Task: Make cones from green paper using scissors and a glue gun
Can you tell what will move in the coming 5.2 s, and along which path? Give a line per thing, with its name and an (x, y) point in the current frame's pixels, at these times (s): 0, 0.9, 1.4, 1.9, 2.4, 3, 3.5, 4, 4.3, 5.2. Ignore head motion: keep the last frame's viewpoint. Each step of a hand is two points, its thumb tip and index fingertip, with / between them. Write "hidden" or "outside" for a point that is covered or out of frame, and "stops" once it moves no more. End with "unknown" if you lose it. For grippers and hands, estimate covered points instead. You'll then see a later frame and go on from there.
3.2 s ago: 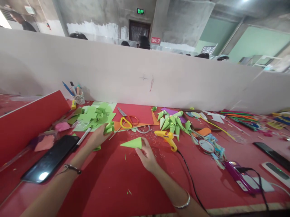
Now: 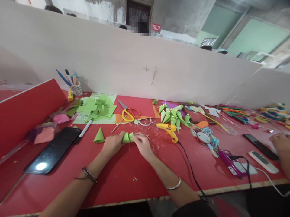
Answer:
stack of nested green paper cones: (126, 138) (125, 138) (121, 137) (118, 136) (115, 135) (114, 131) (107, 115) (103, 119) stops
green paper cone: (99, 136) (99, 136) (99, 136) (118, 122) (126, 130) (118, 129) hidden hidden hidden hidden
right hand: (133, 136)/(131, 141) (133, 135)/(130, 137) (106, 125)/(109, 133) (116, 123)/(114, 122) (131, 128)/(127, 130) (139, 139)/(145, 145) (155, 152)/(159, 159) (168, 151)/(168, 152) (179, 142)/(182, 136) (142, 128)/(139, 120)

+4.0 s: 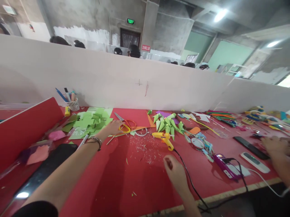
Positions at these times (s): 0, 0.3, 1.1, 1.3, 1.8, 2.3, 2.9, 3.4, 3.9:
thin wooden stick: (111, 139) (111, 139) (111, 139) (111, 139) (111, 139) (118, 135) (116, 135) (117, 125) (123, 133)
left hand: (121, 132)/(123, 123) (126, 130)/(125, 126) (121, 152)/(123, 144) (120, 151)/(123, 144) (121, 150)/(121, 144) (121, 150)/(122, 144) (111, 145)/(111, 140) (113, 145)/(111, 151) (112, 145)/(111, 150)
right hand: (165, 160)/(165, 161) (174, 150)/(177, 144) (138, 139)/(135, 131) (127, 133)/(125, 125) (122, 133)/(117, 128) (126, 134)/(124, 128) (122, 132)/(122, 129) (127, 127)/(125, 123) (126, 128)/(125, 128)

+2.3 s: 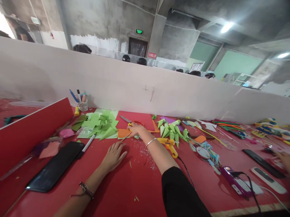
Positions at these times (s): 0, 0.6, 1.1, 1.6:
thin wooden stick: (126, 137) (123, 136) (125, 127) (130, 135)
left hand: (125, 152)/(126, 147) (117, 146)/(116, 142) (118, 147)/(116, 152) (118, 147)/(116, 152)
right hand: (131, 137)/(129, 131) (127, 135)/(127, 131) (132, 130)/(130, 126) (131, 131)/(130, 131)

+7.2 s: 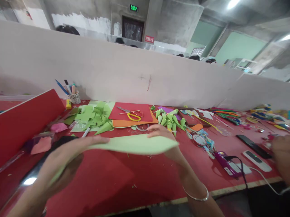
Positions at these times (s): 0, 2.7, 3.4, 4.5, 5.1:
light green paper sheet: (131, 145) (124, 145) (127, 161) (129, 162) (128, 167)
left hand: (84, 148)/(100, 140) (109, 156)/(112, 146) (120, 153)/(116, 160) (121, 152)/(112, 165) (120, 152)/(110, 166)
right hand: (153, 137)/(148, 137) (137, 154)/(134, 151) (143, 145)/(141, 144) (145, 148)/(142, 146) (148, 146)/(144, 145)

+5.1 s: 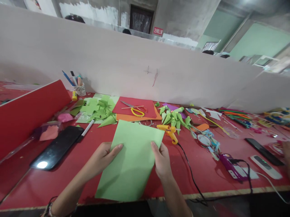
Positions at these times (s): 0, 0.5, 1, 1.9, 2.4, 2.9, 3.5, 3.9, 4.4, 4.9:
light green paper sheet: (130, 160) (120, 158) (128, 149) (121, 164) (126, 146) (126, 148) (127, 147) stops
left hand: (122, 146)/(111, 158) (123, 144)/(106, 150) (126, 136)/(121, 137) (126, 139)/(123, 144) (127, 134)/(127, 134) (128, 132)/(129, 132) (114, 168)/(124, 150) (112, 168)/(123, 153) (111, 167)/(122, 152) (123, 167)/(129, 152)
right hand: (151, 142)/(146, 141) (151, 137)/(152, 126) (145, 136)/(153, 147) (146, 140)/(145, 132) (126, 162)/(126, 149) unknown

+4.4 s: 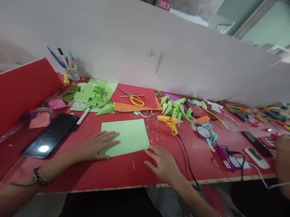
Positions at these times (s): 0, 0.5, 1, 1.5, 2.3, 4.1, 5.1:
light green paper sheet: (125, 137) (125, 135) (129, 142) (143, 149) (117, 167) (136, 160) (138, 167)
left hand: (109, 157)/(120, 142) (121, 157)/(127, 142) (132, 132)/(127, 135) (96, 117)/(98, 123) (110, 149)/(106, 153) unknown
right hand: (145, 161)/(145, 151) (131, 152)/(128, 144) (135, 133)/(137, 136) (149, 134)/(148, 137) (150, 144)/(149, 149) (147, 142)/(147, 146) (146, 146)/(144, 150)

